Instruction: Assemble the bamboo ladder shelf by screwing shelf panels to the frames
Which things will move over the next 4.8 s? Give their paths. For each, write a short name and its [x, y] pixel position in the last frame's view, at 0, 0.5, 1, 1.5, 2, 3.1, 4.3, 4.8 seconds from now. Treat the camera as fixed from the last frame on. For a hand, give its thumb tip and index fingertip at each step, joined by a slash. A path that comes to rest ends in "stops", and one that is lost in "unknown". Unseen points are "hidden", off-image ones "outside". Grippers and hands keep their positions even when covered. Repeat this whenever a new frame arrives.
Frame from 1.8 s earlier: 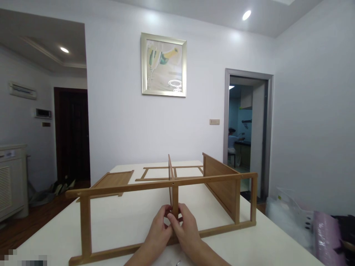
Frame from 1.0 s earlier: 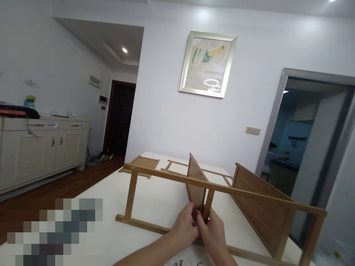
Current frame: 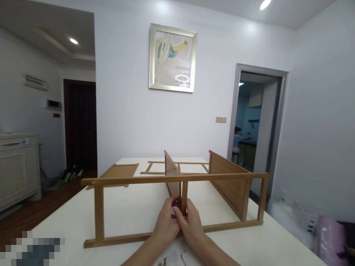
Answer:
left hand: [182, 213]/[179, 198] [183, 210]/[178, 191] [183, 210]/[176, 192] [183, 211]/[178, 193] [182, 209]/[177, 193] [184, 215]/[175, 190] [184, 214]/[176, 196] [182, 214]/[176, 198]
right hand: [176, 206]/[177, 202] [184, 205]/[178, 198] [184, 205]/[178, 197] [184, 203]/[178, 205] [183, 204]/[177, 202] [191, 239]/[191, 218] unknown

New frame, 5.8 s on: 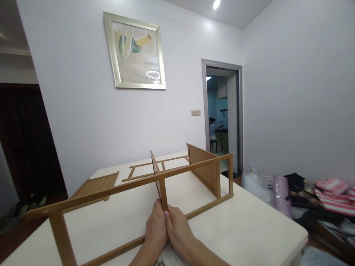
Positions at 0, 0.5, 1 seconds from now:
right hand: [167, 210]/[160, 209] [166, 209]/[161, 214] [166, 209]/[162, 218]

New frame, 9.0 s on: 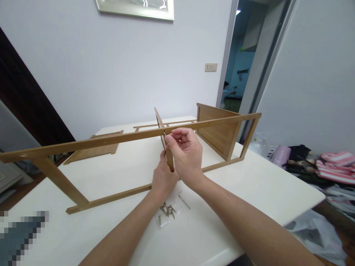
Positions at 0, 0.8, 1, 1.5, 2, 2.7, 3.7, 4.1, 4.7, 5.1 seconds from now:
small metal screw: [165, 134] [166, 133] [166, 132] [169, 135] [167, 137] hidden [173, 134] [172, 133] [168, 132] [172, 129]
left hand: [175, 165]/[167, 149] [176, 164]/[167, 149] [176, 165]/[168, 150] [178, 164]/[168, 149] [181, 162]/[171, 146] [179, 166]/[174, 156] stops
right hand: [167, 135]/[172, 133] [167, 131]/[172, 130] [166, 130]/[171, 129] [172, 137]/[172, 137] [170, 140]/[170, 137] [179, 145]/[178, 138] [179, 142]/[171, 137] [179, 141]/[171, 137] [173, 139]/[161, 135] [178, 140]/[171, 129]

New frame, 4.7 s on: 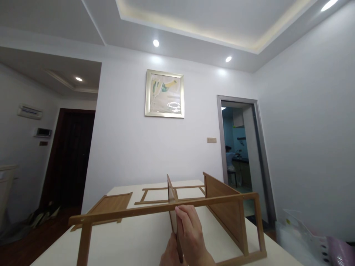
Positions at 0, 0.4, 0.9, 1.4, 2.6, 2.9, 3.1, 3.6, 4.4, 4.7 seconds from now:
right hand: [180, 214]/[173, 210] [184, 216]/[180, 206] [180, 214]/[177, 208] [180, 210]/[177, 207] [180, 211]/[177, 209] [178, 211]/[179, 210] [180, 212]/[180, 206] [180, 211]/[177, 208] [181, 213]/[178, 204] [181, 212]/[176, 207]

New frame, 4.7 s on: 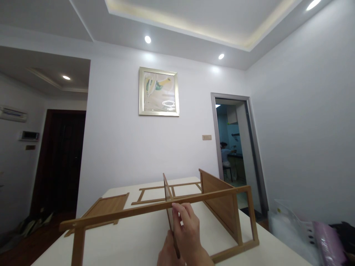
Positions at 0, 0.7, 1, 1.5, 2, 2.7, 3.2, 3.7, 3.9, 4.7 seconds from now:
left hand: [182, 246]/[176, 227] [182, 246]/[175, 225] [181, 247]/[175, 225] [181, 247]/[176, 226] [181, 247]/[177, 228] [181, 246]/[176, 227] [181, 248]/[176, 227] [183, 246]/[177, 226] [183, 244]/[178, 229] [178, 248]/[174, 241]
right hand: [177, 210]/[172, 205] [176, 209]/[174, 204] [176, 209]/[173, 205] [175, 208]/[173, 206] [175, 208]/[173, 205] [176, 209]/[173, 203] [175, 209]/[173, 208] [176, 210]/[173, 205] [177, 220]/[177, 225] outside

